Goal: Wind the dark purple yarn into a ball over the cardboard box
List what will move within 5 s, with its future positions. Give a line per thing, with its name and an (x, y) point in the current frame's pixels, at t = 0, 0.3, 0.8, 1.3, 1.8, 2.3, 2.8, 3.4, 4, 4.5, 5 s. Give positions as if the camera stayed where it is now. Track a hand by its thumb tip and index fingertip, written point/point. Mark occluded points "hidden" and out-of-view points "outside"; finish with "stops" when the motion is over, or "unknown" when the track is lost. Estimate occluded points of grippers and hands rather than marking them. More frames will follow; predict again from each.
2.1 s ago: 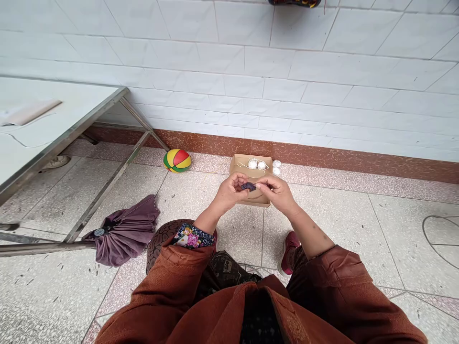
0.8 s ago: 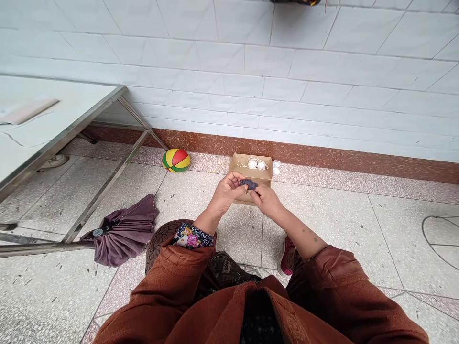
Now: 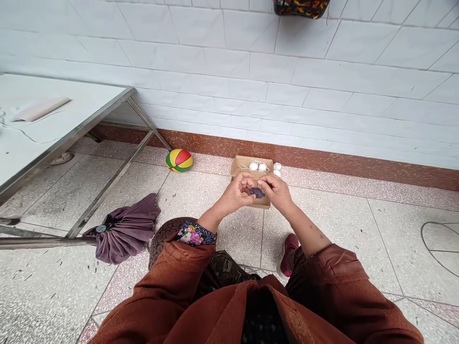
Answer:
dark purple yarn bundle: (257, 192) (250, 165) (257, 173) (249, 162) (261, 182) (250, 161) (263, 188) (252, 174) (256, 172) (256, 180) (254, 169)
left hand: (257, 198)/(253, 179) (251, 170)/(244, 156) (256, 177)/(256, 156) (250, 167)/(244, 145) (260, 187)/(263, 163) (251, 164)/(246, 149) (263, 192)/(268, 169) (254, 180)/(253, 160) (255, 175)/(252, 157) (254, 185)/(258, 164) (253, 172)/(254, 165)
right hand: (258, 181)/(257, 186) (250, 181)/(250, 187) (259, 155)/(257, 161) (247, 178)/(246, 183) (265, 168)/(263, 173) (253, 186)/(250, 190) (273, 166)/(272, 169) (256, 183)/(255, 187) (256, 179)/(257, 185) (267, 172)/(265, 177) (253, 184)/(252, 188)

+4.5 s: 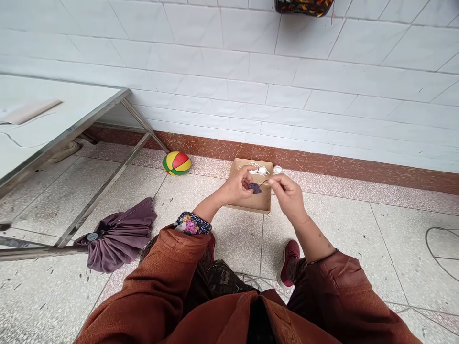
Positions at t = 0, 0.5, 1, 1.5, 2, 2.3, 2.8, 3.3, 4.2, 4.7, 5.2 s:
dark purple yarn bundle: (255, 188) (253, 177) (259, 192) (251, 177) (262, 193) (259, 185) (252, 179) (264, 191) (266, 194) (258, 188) (258, 183)
left hand: (254, 193)/(258, 171) (253, 180)/(254, 173) (258, 196)/(261, 176) (252, 182)/(252, 174) (263, 201)/(262, 182) (261, 193)/(258, 182) (254, 187)/(249, 178) (264, 199)/(259, 180) (266, 203)/(260, 192) (262, 198)/(255, 188) (258, 192)/(253, 182)
right hand: (268, 181)/(265, 186) (253, 193)/(252, 196) (262, 182)/(260, 187) (251, 195)/(248, 198) (263, 183)/(261, 187) (263, 183)/(262, 188) (256, 193)/(255, 197) (265, 183)/(265, 188) (268, 183)/(268, 188) (260, 195)/(258, 197) (262, 194)/(261, 198)

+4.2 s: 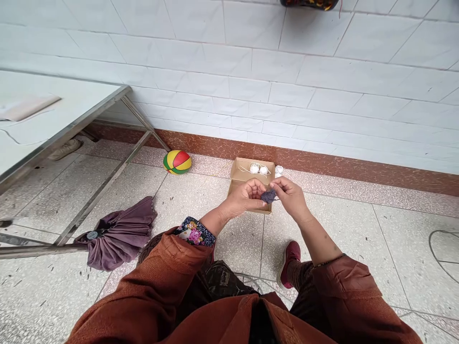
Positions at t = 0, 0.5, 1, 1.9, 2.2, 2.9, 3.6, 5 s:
dark purple yarn bundle: (268, 196) (260, 189) (260, 184) (249, 180) (243, 202) (246, 201) (249, 193) (253, 198)
left hand: (268, 205)/(262, 193) (264, 199)/(257, 188) (260, 193)/(254, 183) (250, 189)/(245, 178) (247, 210)/(243, 198) (250, 208)/(244, 197) (250, 203)/(244, 191) (255, 207)/(249, 196)
right hand: (271, 184)/(270, 189) (262, 196)/(260, 198) (264, 195)/(263, 199) (249, 199)/(248, 204) (247, 200)/(246, 204) (252, 205)/(250, 206) (253, 212)/(250, 216) (256, 213)/(255, 215)

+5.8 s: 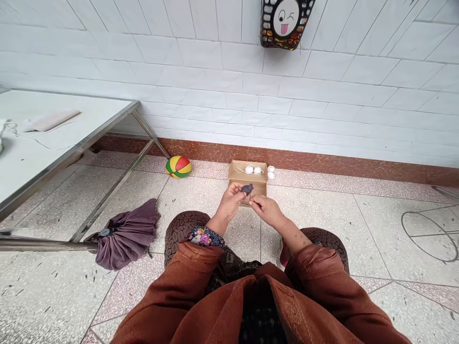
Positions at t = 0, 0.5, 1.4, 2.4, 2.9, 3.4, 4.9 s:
dark purple yarn bundle: (247, 188) (255, 203) (256, 203) (246, 194) (253, 204) (247, 197) (246, 202)
left hand: (247, 194)/(242, 189) (254, 208)/(250, 200) (255, 208)/(252, 201) (246, 200)/(241, 193) (254, 209)/(249, 201) (250, 203)/(244, 192) (252, 207)/(249, 199)
right hand: (250, 203)/(248, 205) (257, 191)/(256, 195) (257, 195)/(257, 200) (249, 206)/(248, 209) (253, 187)/(253, 192) (248, 203)/(247, 206) (249, 202)/(249, 205)

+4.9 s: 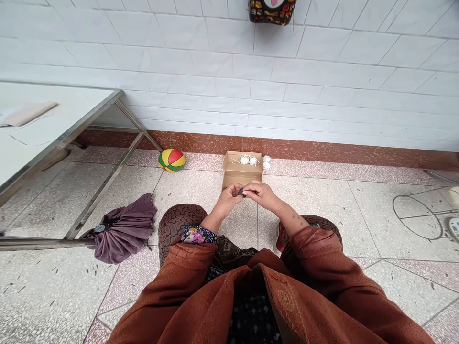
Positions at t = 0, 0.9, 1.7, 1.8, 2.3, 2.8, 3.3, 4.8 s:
dark purple yarn bundle: (240, 192) (250, 194) (246, 195) (248, 195) (240, 186) (248, 197) (236, 186) (245, 192)
left hand: (245, 197)/(242, 189) (250, 197)/(247, 184) (249, 201)/(247, 190) (249, 199)/(248, 186) (241, 189)/(239, 182) (249, 200)/(249, 187) (240, 190)/(237, 182) (245, 196)/(246, 186)
right hand: (242, 192)/(242, 195) (244, 186)/(245, 189) (247, 187)/(247, 191) (249, 183)/(249, 187) (241, 195)/(241, 200) (248, 186)/(247, 190) (239, 202)/(240, 205) (246, 192)/(244, 195)

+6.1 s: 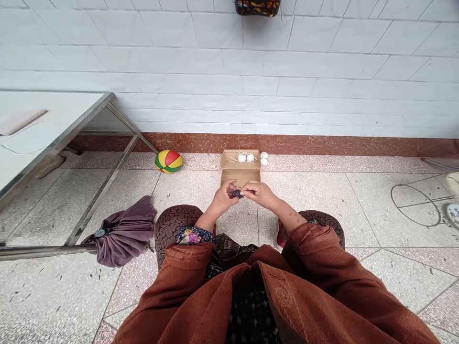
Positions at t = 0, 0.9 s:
dark purple yarn bundle: (236, 194) (247, 198)

